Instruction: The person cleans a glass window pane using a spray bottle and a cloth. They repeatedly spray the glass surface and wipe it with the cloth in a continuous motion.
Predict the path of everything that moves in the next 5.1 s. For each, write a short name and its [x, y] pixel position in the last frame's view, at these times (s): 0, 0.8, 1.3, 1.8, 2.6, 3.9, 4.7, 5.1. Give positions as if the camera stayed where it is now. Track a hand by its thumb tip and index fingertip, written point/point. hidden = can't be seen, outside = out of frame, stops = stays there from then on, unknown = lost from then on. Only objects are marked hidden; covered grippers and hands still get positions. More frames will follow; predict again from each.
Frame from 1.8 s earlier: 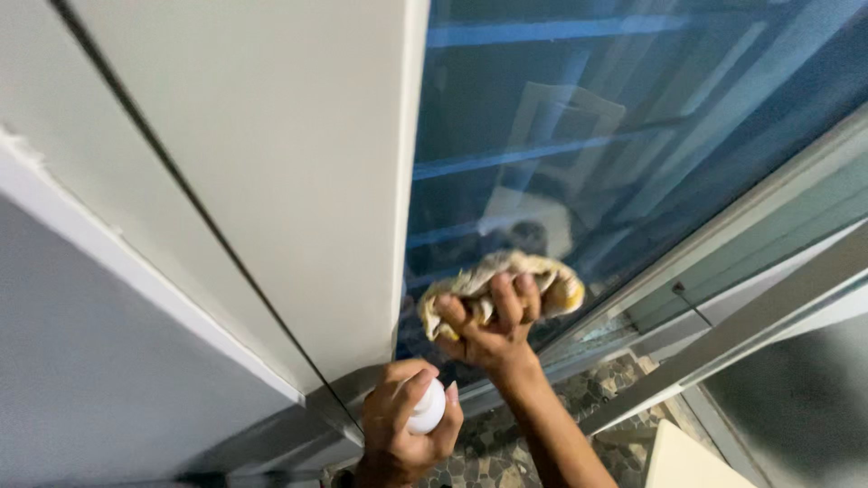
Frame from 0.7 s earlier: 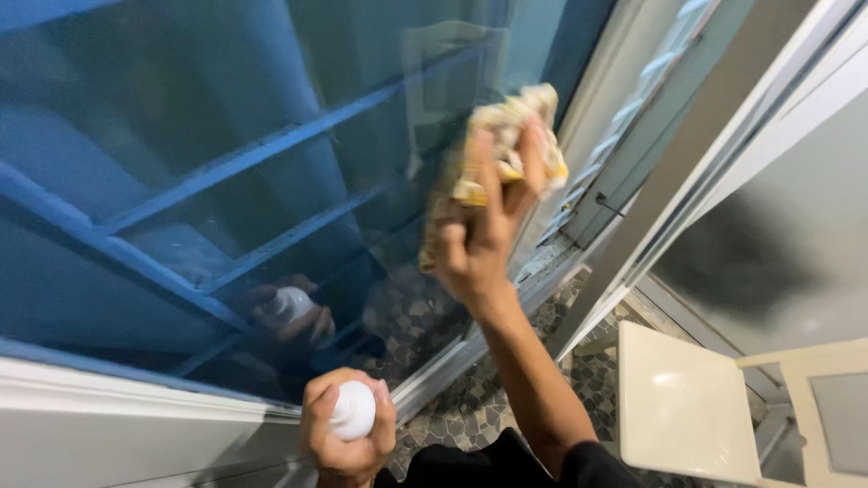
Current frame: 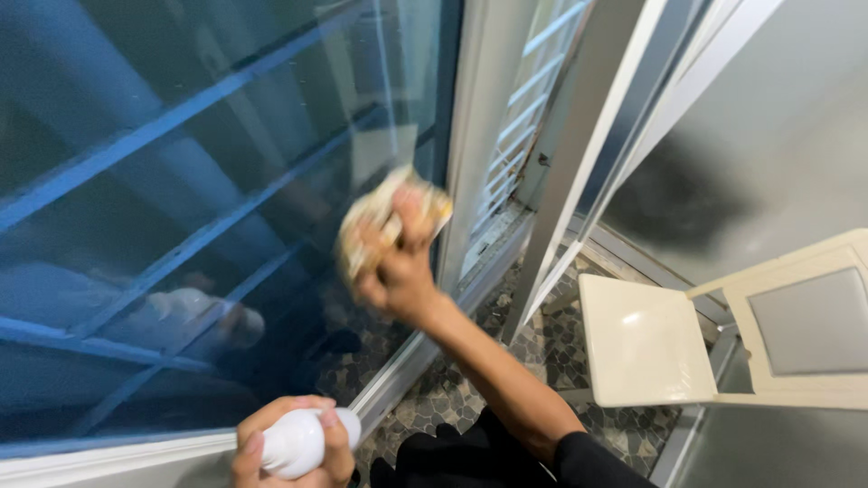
white spray bottle: [305, 439] [309, 428] [344, 407] [340, 412] [363, 384] [493, 239] [406, 355] [409, 375]
cream and yellow cloth: [391, 224] [421, 178] [389, 142] [373, 256] [398, 221] hidden [386, 102] [454, 82]
left hand: [333, 409]/[258, 421] [346, 391]/[282, 412] [379, 376]/[326, 376] [375, 379]/[322, 380] [392, 351]/[344, 351] [501, 224]/[499, 193] [425, 332]/[386, 335] [429, 349]/[392, 349]
right hand: [354, 257]/[346, 216] [391, 213]/[403, 152] [357, 221]/[361, 164] [342, 304]/[333, 272] [369, 272]/[364, 236] [420, 293]/[411, 270] [369, 187]/[353, 128] [425, 141]/[421, 76]

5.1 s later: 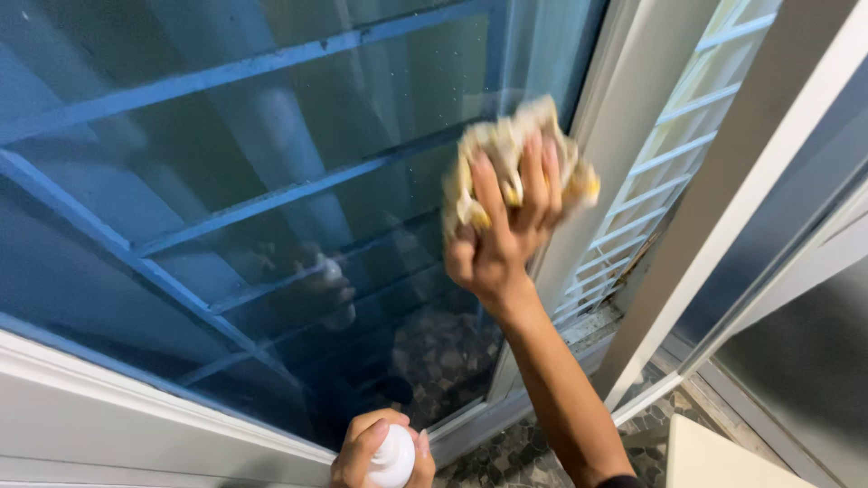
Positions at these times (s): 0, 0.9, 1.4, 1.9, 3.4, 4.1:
white spray bottle: [391, 457] outside outside outside [383, 475] [389, 458]
cream and yellow cloth: [515, 169] [557, 59] [595, 24] outside [428, 304] [463, 254]
left hand: [425, 433]/[380, 423] outside outside [372, 486]/outside [418, 429]/[359, 436] [426, 429]/[374, 415]
right hand: [470, 222]/[482, 157] [469, 150]/[500, 44] [482, 135]/[534, 23] [417, 125]/outside [385, 345]/[377, 309] [410, 305]/[425, 259]

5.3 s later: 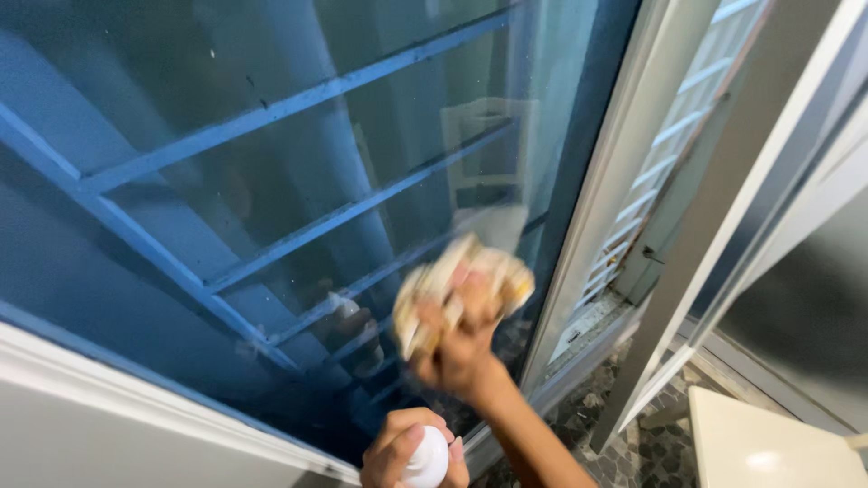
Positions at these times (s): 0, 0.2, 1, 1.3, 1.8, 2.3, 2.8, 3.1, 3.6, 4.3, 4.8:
white spray bottle: [425, 457] [410, 444] [379, 439] [386, 406] [470, 393] [395, 451] [416, 437] [417, 446] [416, 441] [419, 444] [379, 431]
cream and yellow cloth: [461, 289] [517, 281] [472, 321] [455, 338] [490, 337] [505, 299] [493, 280] [430, 339] [488, 305] [453, 326] [491, 310]
left hand: [459, 431]/[416, 420] [444, 421]/[406, 405] [414, 421]/[378, 393] [428, 384]/[385, 363] [497, 382]/[477, 353] [428, 431]/[378, 423] [452, 422]/[411, 406] [456, 431]/[410, 418] [451, 424]/[410, 407] [445, 430]/[403, 410] [411, 409]/[358, 398]
right hand: [421, 339]/[423, 306] [491, 295]/[515, 256] [440, 321]/[457, 294] [408, 328]/[422, 311] [453, 344]/[475, 328] [470, 321]/[486, 280] [452, 315]/[465, 277] [397, 373]/[391, 349] [468, 325]/[480, 286] [417, 355]/[425, 319] [467, 320]/[476, 285]

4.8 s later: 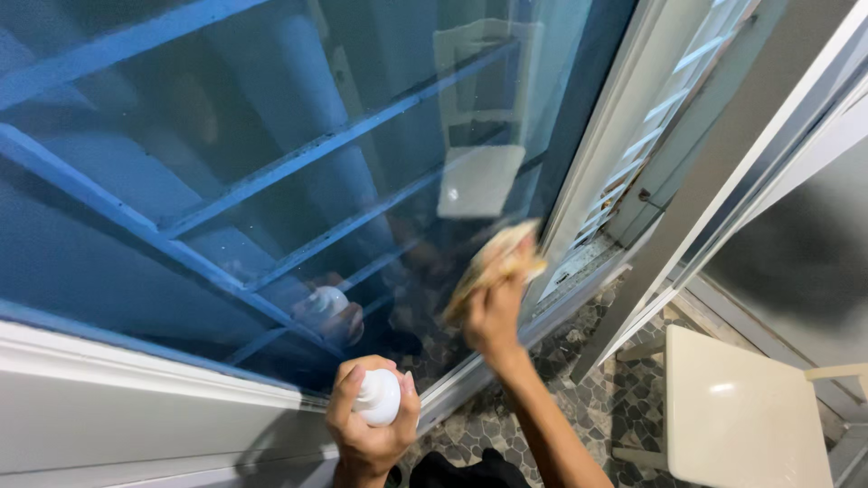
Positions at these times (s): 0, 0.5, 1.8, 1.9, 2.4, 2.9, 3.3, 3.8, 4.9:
white spray bottle: [377, 397] [384, 402] [401, 435] [397, 438] [392, 436] [398, 438] [394, 468] outside outside
cream and yellow cloth: [496, 267] [500, 235] [450, 251] [426, 298] [481, 276] [542, 173] [498, 253] [452, 208] [356, 220]
left hand: [410, 373]/[353, 364] [418, 382]/[372, 370] [434, 418]/[390, 402] [432, 416]/[386, 400] [428, 414]/[382, 399] [434, 417]/[390, 398] [429, 438]/[380, 428] [409, 474]/[354, 475] outside
right hand: [470, 278]/[481, 240] [471, 265]/[498, 218] [412, 303]/[425, 256] [397, 332]/[392, 304] [450, 285]/[463, 236] [495, 212]/[519, 154] [443, 289]/[456, 241] [401, 259]/[404, 208] [314, 307]/[274, 269]

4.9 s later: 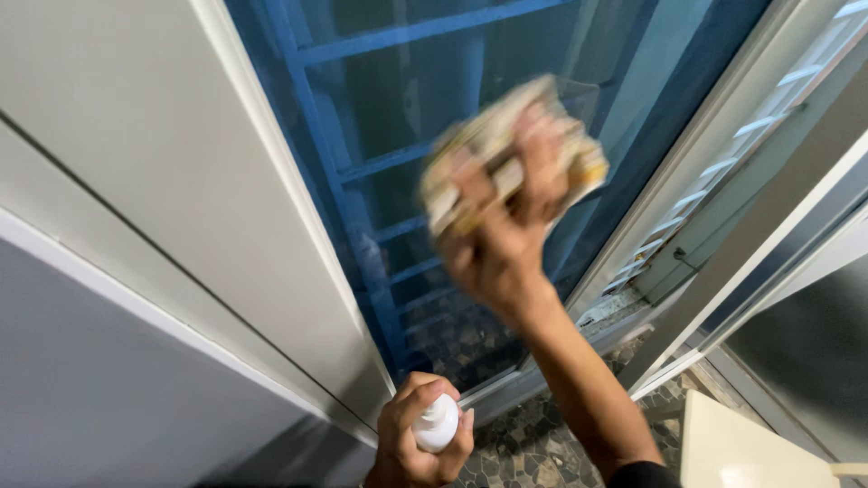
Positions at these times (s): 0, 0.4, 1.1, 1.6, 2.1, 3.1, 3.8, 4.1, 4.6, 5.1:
white spray bottle: [435, 423] [449, 432] [445, 423] [431, 394] [419, 389] [411, 354] [443, 355] [457, 342] [552, 273] [515, 298]
cream and yellow cloth: [511, 159] [455, 217] [506, 202] [542, 197] [527, 237] [513, 268] [526, 198] [583, 200] [563, 265] [557, 272]
left hand: [469, 415]/[441, 383] [483, 420]/[454, 388] [479, 412]/[449, 381] [463, 379]/[422, 356] [452, 376]/[406, 350] [447, 347]/[405, 314] [469, 347]/[426, 324] [484, 339]/[451, 313] [570, 257]/[564, 226] [534, 283]/[516, 261]
right hand: [456, 225]/[452, 181] [481, 184]/[484, 141] [448, 235]/[450, 213] [499, 237]/[518, 192] [486, 273]/[489, 243] [489, 297]/[481, 268] [493, 248]/[505, 210] [539, 231]/[568, 195] [518, 286]/[552, 257] [526, 290]/[551, 262]

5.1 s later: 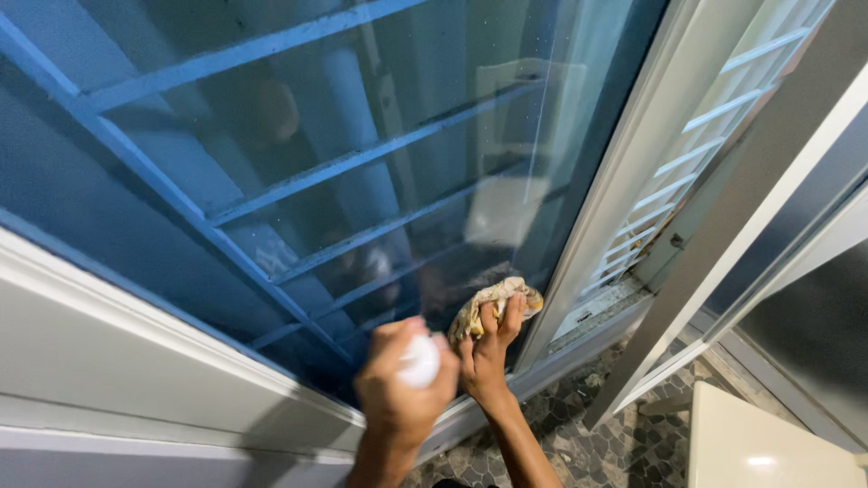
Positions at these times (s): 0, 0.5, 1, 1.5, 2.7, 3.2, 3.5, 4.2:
white spray bottle: [418, 361] [361, 416] [339, 422] [343, 419] [367, 433] [361, 434] [356, 436] [346, 425]
cream and yellow cloth: [495, 306] [519, 244] [474, 225] [405, 275] [547, 181] [507, 171] [478, 261] [396, 284]
left hand: [443, 339]/[418, 318] [390, 387]/[340, 387] [369, 394]/[313, 394] [374, 398]/[313, 400] [396, 419]/[333, 418] [395, 420]/[331, 423] [390, 418]/[329, 419] [386, 410]/[334, 395]
right hand: [464, 327]/[485, 298] [479, 286]/[510, 244] [427, 289]/[435, 250] [380, 321]/[379, 291] [483, 235]/[521, 185] [438, 250]/[467, 201] [429, 281]/[453, 244] [361, 334]/[364, 296]

